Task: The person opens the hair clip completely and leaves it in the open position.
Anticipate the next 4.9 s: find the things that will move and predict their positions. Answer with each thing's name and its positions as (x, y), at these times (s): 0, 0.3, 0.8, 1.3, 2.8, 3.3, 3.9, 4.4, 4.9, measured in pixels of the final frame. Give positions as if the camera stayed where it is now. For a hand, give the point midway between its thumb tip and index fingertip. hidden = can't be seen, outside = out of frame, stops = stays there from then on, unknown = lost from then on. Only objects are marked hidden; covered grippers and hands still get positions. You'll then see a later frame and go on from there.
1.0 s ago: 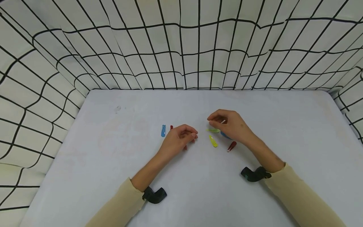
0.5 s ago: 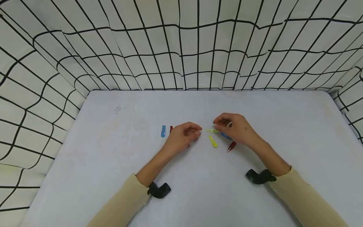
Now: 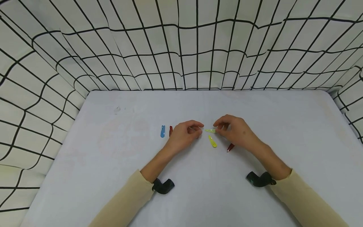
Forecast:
light green hair clip: (212, 131) (212, 131) (213, 131) (212, 131) (210, 131) (211, 129) (210, 125) stops

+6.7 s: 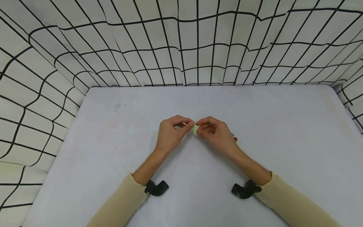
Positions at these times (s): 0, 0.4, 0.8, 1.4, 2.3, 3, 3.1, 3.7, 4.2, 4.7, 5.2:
left hand: (187, 123) (184, 124) (184, 126) (183, 127) (187, 122) (199, 130) (200, 130) (204, 134) (203, 139) stops
right hand: (190, 129) (187, 129) (186, 131) (187, 131) (200, 126) (208, 129) (208, 130) (210, 134) (208, 137) (207, 137) (210, 136)

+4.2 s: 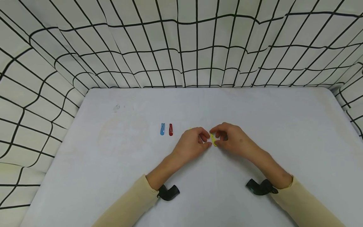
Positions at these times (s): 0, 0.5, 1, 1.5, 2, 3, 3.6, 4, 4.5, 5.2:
yellow hair clip: (213, 139) (213, 139) (217, 142) (215, 137) (213, 134) (211, 130) stops
left hand: (202, 141) (202, 141) (203, 141) (203, 139) (204, 136) (202, 133) (202, 134) stops
right hand: (207, 138) (206, 138) (209, 137) (210, 133) (210, 132) (210, 130) stops

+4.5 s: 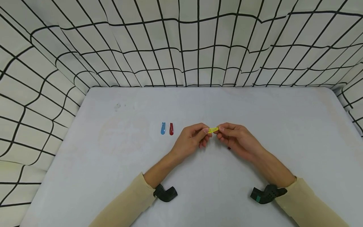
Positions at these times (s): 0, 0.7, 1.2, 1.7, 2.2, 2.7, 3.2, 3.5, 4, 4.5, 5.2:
yellow hair clip: (213, 130) (214, 130) (213, 129) (212, 128) (209, 130) (204, 131) (201, 132) (201, 133) (200, 134) (200, 130) (200, 130)
left hand: (203, 133) (205, 135) (204, 134) (204, 134) (201, 131) (196, 133) (193, 136) (192, 138) (192, 139) (193, 136) (203, 134)
right hand: (211, 130) (211, 128) (210, 126) (208, 128) (204, 128) (199, 129) (196, 129) (195, 130) (195, 130) (201, 126) (217, 125)

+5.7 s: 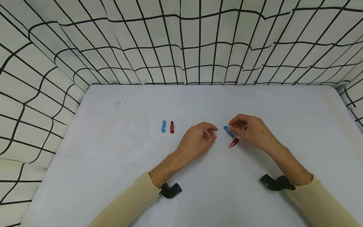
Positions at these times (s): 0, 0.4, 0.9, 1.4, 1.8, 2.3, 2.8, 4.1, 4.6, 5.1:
right hand: (222, 128) (224, 135) (225, 135) (225, 135) (223, 132) (219, 130) (220, 129) (222, 125) (220, 127) (220, 128)

